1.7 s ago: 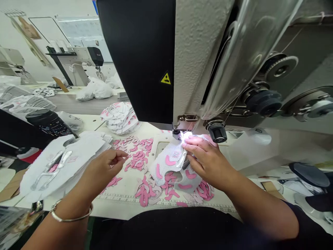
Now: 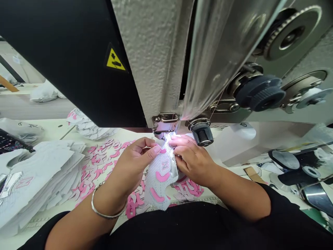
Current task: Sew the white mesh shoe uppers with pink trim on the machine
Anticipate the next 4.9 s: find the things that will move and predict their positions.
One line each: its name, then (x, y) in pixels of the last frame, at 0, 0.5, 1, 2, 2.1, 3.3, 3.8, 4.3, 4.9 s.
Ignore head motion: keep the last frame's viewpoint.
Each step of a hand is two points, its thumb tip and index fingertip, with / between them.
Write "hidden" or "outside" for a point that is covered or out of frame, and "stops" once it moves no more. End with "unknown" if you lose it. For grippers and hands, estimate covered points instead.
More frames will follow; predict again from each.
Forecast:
white mesh shoe upper with pink trim: (164, 174) (164, 173) (164, 172) (162, 175) (162, 176) (162, 174) (164, 173) (164, 173) (161, 167)
small pink trim piece: (162, 151) (166, 151) (165, 151) (167, 151) (167, 152) (167, 149) (168, 148) (168, 146) hidden
left hand: (160, 149)/(155, 149) (165, 148)/(159, 149) (162, 148)/(159, 148) (165, 147)/(161, 141) (164, 147)/(161, 142) (170, 143)/(164, 141) (170, 144)/(163, 141) (170, 144)/(162, 140) (161, 150)/(157, 141)
right hand: (177, 155)/(173, 156) (176, 155)/(174, 160) (175, 156)/(166, 154) (177, 158)/(168, 154) (176, 158)/(169, 155) (177, 153)/(169, 151) (177, 153)/(169, 150) (178, 152)/(169, 149) (174, 153)/(169, 147)

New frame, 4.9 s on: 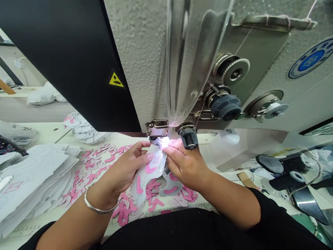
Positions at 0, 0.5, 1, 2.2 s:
white mesh shoe upper with pink trim: (155, 170) (151, 167) (149, 161) (153, 165)
left hand: (155, 154)/(153, 145) (145, 155)/(146, 144) (114, 150)/(129, 148) (143, 150)/(146, 153)
right hand: (168, 157)/(164, 152) (165, 160)/(163, 149) (167, 158)/(164, 148) (166, 164)/(164, 151)

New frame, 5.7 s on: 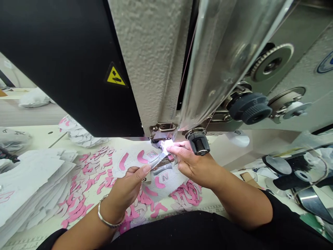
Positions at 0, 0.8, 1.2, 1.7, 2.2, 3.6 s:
white mesh shoe upper with pink trim: (155, 169) (155, 168) (155, 168) (156, 170) (156, 169) (161, 172)
right hand: (180, 158)/(169, 154) (173, 162)/(166, 152) (171, 164)/(166, 152) (167, 172)/(164, 156) (168, 171)/(164, 155) (197, 155)/(190, 151)

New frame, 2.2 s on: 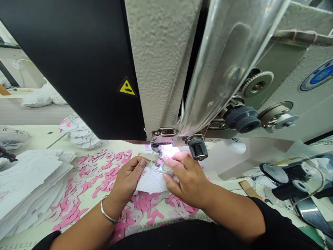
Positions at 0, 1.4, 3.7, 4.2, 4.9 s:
left hand: (145, 163)/(148, 164) (152, 174)/(145, 180) unknown
right hand: (166, 176)/(164, 160) (196, 161)/(189, 156) (203, 169)/(204, 167) (187, 158)/(188, 155) (176, 206)/(177, 203)

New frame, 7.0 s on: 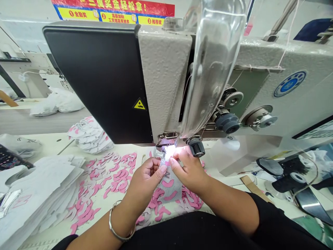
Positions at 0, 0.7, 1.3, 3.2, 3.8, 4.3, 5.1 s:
white mesh shoe upper with pink trim: (169, 178) (158, 178) (161, 180) (155, 175) (160, 170) (170, 158) (168, 158)
small pink trim piece: (166, 163) (166, 155) (167, 158) hidden hidden hidden hidden
left hand: (167, 166)/(165, 169) (168, 155)/(165, 158) (166, 157)/(162, 159) unknown
right hand: (172, 160)/(174, 165) (176, 163)/(171, 161) (176, 165)/(171, 163) (174, 167)/(169, 160) (174, 165)/(170, 161) (184, 154)/(178, 150) (181, 160)/(175, 160)

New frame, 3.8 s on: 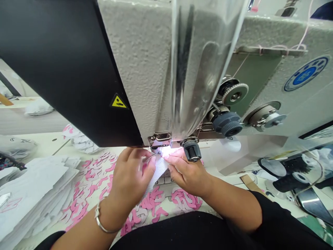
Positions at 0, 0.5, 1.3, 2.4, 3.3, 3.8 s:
white mesh shoe upper with pink trim: (156, 171) (167, 159) (165, 159) stops
left hand: (157, 160)/(154, 155) (165, 167)/(167, 160) (160, 167)/(166, 160) (159, 166)/(163, 160) (154, 167)/(161, 159) (153, 167)/(159, 157)
right hand: (170, 166)/(166, 162) (181, 155)/(174, 151) (177, 161)/(171, 161) (179, 163)/(169, 162) (174, 169)/(165, 160) (173, 168)/(164, 159)

